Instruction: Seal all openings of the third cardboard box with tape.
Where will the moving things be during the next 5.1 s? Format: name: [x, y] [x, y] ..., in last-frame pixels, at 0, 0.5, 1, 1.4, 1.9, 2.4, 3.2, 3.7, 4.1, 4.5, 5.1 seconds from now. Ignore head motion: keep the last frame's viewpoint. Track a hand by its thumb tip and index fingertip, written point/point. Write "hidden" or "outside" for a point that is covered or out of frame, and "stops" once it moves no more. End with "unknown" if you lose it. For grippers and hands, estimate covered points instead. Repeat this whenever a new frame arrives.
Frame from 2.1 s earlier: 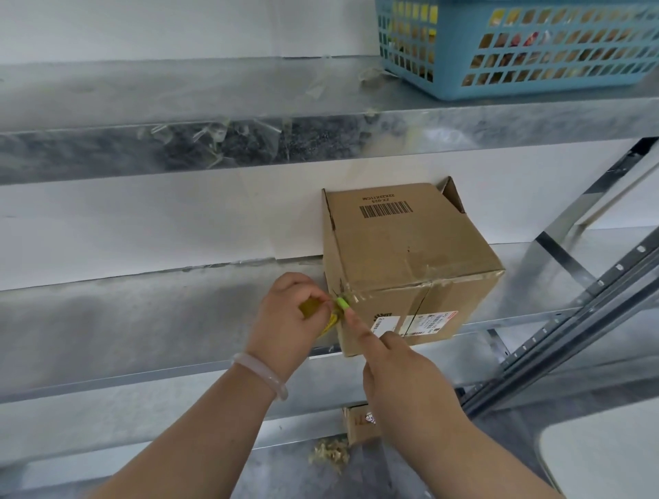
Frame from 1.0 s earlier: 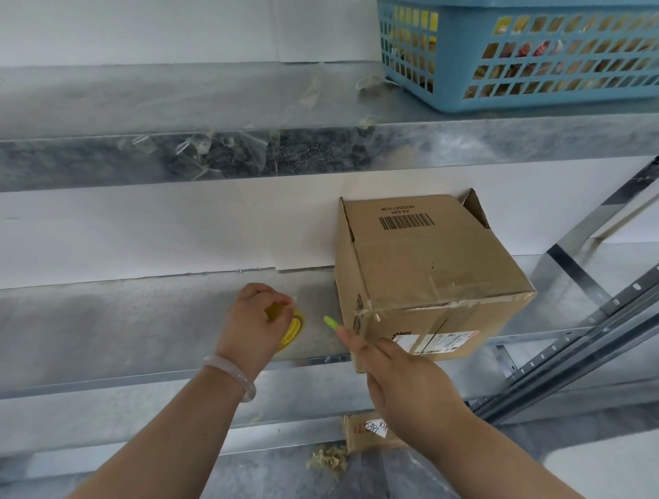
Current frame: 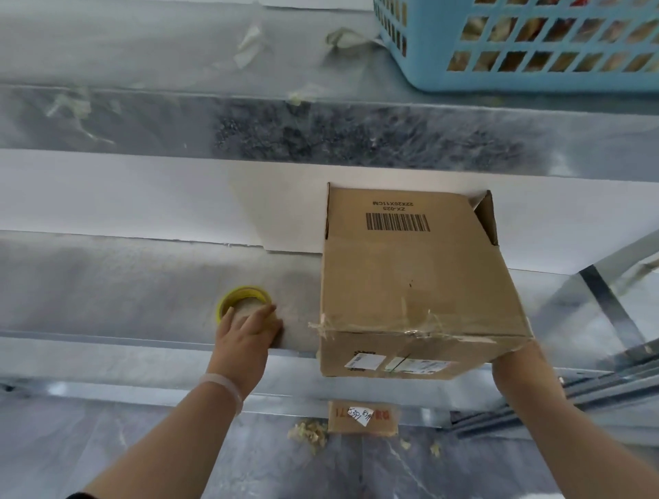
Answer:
cardboard box with shipping labels: [414, 283] [412, 293] [411, 295] [411, 296] [411, 295] [409, 290] [410, 294] [407, 295] [402, 304] [430, 324] [417, 351]
yellow tape roll: [244, 307] [242, 320] stops
green utility knife: [588, 357] [571, 374] [557, 387] stops
left hand: [261, 339]/[276, 330] [382, 307]/[324, 253] [334, 291]/[316, 261] [302, 291]/[320, 263] [330, 303]/[320, 267] [423, 315]/[374, 270] [381, 313]/[299, 260] [323, 300]/[313, 268] [353, 315]/[310, 265] [345, 327]/[304, 292] [304, 365]/[315, 399]
right hand: [508, 355]/[499, 353] [489, 310]/[518, 276] [510, 311]/[515, 283] [531, 311]/[510, 281] [519, 319]/[521, 282] [438, 306]/[500, 282] [488, 324]/[502, 288] [502, 316]/[495, 300] [474, 358]/[532, 305] [536, 407]/[556, 363] [526, 327]/[536, 293]

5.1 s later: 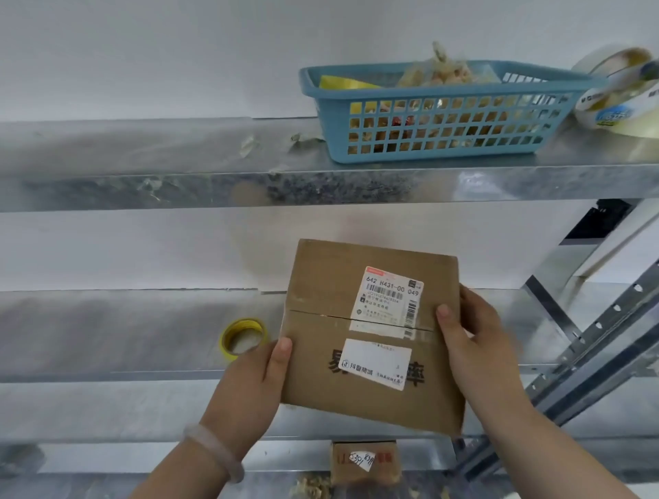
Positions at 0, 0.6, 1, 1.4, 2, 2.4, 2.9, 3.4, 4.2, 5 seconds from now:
cardboard box with shipping labels: [373, 334] [366, 323] [379, 325] [351, 345] [350, 343] [355, 341] [359, 344] [359, 341] [370, 331] [356, 318]
left hand: [288, 339]/[299, 372] [323, 316]/[325, 279] [337, 327]/[330, 288] [320, 340]/[310, 317] [338, 329]/[341, 322] [325, 306]/[321, 285] [330, 309]/[308, 283] [321, 350]/[300, 320] [309, 319]/[299, 290] [276, 311]/[284, 291]
right hand: [440, 304]/[447, 283] [394, 313]/[410, 282] [405, 304]/[418, 272] [371, 327]/[390, 294] [360, 328]/[378, 293] [380, 313]/[383, 288] [396, 320]/[405, 283] [411, 341]/[427, 319] [458, 301]/[434, 302] [466, 303]/[433, 301]

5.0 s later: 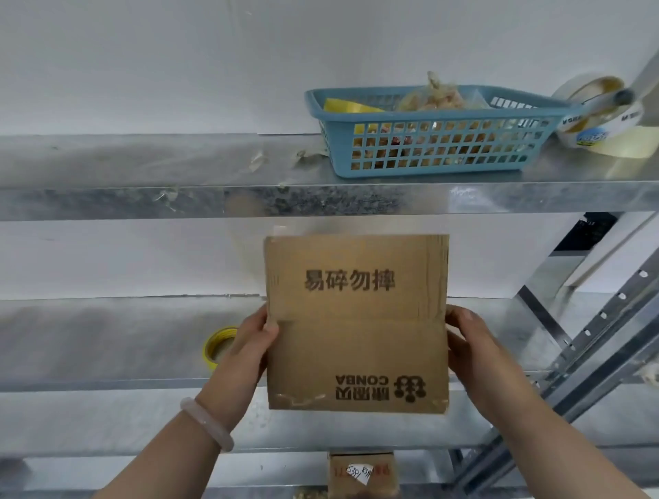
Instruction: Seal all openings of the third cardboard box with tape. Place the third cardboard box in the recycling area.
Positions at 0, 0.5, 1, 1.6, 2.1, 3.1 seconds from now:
cardboard box with shipping labels: [357, 323] [345, 347] [360, 343] [252, 337] outside outside
left hand: [281, 316]/[288, 298] [265, 330]/[286, 332] [268, 326]/[275, 328] [133, 332]/[152, 325] outside outside
right hand: [460, 308]/[429, 308] [397, 333]/[406, 331] [406, 339]/[410, 334] [357, 321]/[337, 316] outside outside

